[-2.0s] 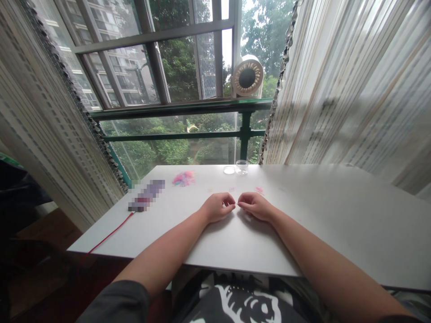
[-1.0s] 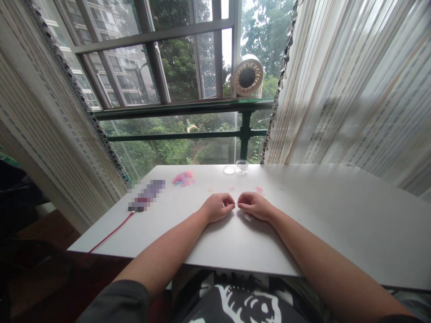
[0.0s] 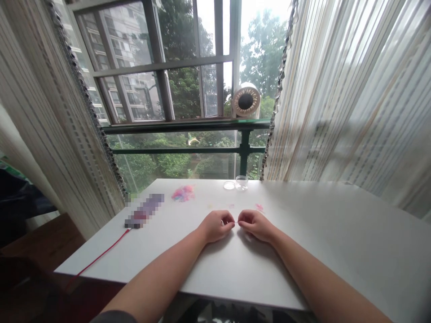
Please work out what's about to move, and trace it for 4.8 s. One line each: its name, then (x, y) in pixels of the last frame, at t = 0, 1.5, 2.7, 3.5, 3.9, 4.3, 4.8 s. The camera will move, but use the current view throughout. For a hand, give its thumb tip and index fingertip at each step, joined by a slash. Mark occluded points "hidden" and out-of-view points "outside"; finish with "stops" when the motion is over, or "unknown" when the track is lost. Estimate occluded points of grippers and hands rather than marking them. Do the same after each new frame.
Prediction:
small purple rubber band: (236, 223) (235, 205) hidden hidden hidden hidden hidden
small pink rubber band: hidden hidden hidden (198, 200) (211, 200) (243, 206) (240, 211)
left hand: (234, 223)/(234, 224) (198, 205)/(197, 205) (193, 206)/(190, 202) (198, 203)/(198, 198) (210, 202)/(210, 200) (242, 209)/(242, 206) (238, 213)/(238, 210)
right hand: (240, 223)/(240, 225) (237, 205)/(236, 206) (238, 216)/(247, 221) (237, 218)/(245, 223) (236, 223)/(241, 224) (242, 215)/(242, 211) (243, 216)/(243, 216)

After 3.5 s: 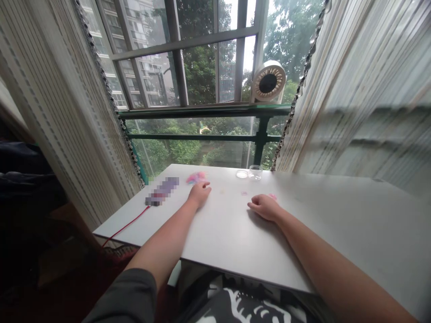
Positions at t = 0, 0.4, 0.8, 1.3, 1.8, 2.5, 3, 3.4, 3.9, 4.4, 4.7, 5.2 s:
small pink rubber band: (210, 186) (224, 187) (256, 195) (253, 199) (252, 201) (252, 203) (251, 203) (251, 202) (279, 195) (278, 198) hidden hidden
left hand: (210, 189)/(210, 184) (223, 189)/(223, 187) (256, 197)/(255, 195) (251, 201)/(251, 198) (250, 202)/(251, 200) (250, 203)/(249, 202) (251, 203)/(250, 201) (251, 203)/(250, 202) (251, 204)/(250, 202) (251, 205)/(250, 203) (250, 204)/(250, 203) (223, 190)/(223, 189)
right hand: (249, 206)/(257, 211) (248, 210)/(253, 212) (255, 203)/(255, 200) (256, 204)/(255, 204) (256, 205)/(255, 205) (255, 204)/(254, 206) (255, 203)/(253, 206) (255, 203)/(253, 206) (282, 196)/(280, 197) (280, 199)/(279, 200) (283, 194)/(280, 197) (256, 210)/(256, 214)

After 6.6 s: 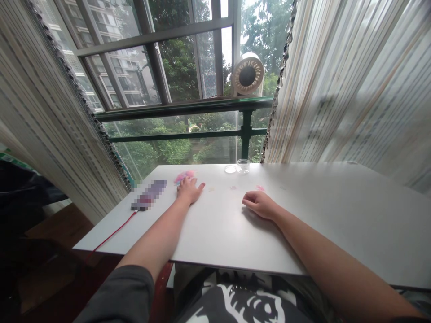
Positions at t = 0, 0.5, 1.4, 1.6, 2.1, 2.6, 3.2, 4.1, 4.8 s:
small teal rubber band: hidden hidden (228, 188) (242, 190) (243, 198) (242, 197) (300, 186) (288, 188) (286, 186)
left hand: (203, 183)/(197, 180) (205, 185)/(200, 182) (226, 189)/(228, 188) (241, 192)/(242, 189) (241, 199)/(241, 196) stops
right hand: (244, 202)/(244, 206) (244, 203)/(245, 206) (246, 203)/(244, 204) (246, 201)/(243, 197) (246, 199)/(246, 201) (247, 199)/(245, 200) (300, 187)/(299, 189) (290, 188)/(288, 188) (288, 187)/(286, 188)

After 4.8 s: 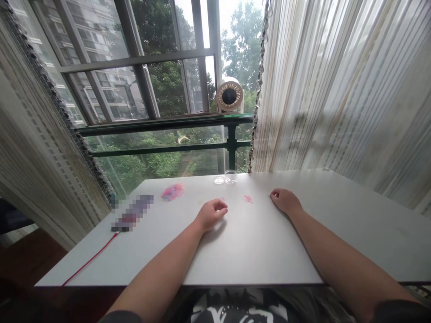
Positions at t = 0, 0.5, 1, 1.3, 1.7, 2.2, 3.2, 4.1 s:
left hand: (227, 210)/(227, 209) (218, 206)/(220, 205) (159, 202)/(162, 197) (163, 205)/(167, 200) (162, 201)/(163, 197) (164, 199)/(163, 198) (164, 199)/(163, 198) (170, 197)/(170, 196)
right hand: (272, 195)/(271, 197) (282, 189)/(278, 194) (276, 193)/(275, 198) (275, 193)/(276, 199) (274, 193)/(275, 198) (274, 193)/(275, 198) (275, 194)/(275, 198) (268, 193)/(270, 198)

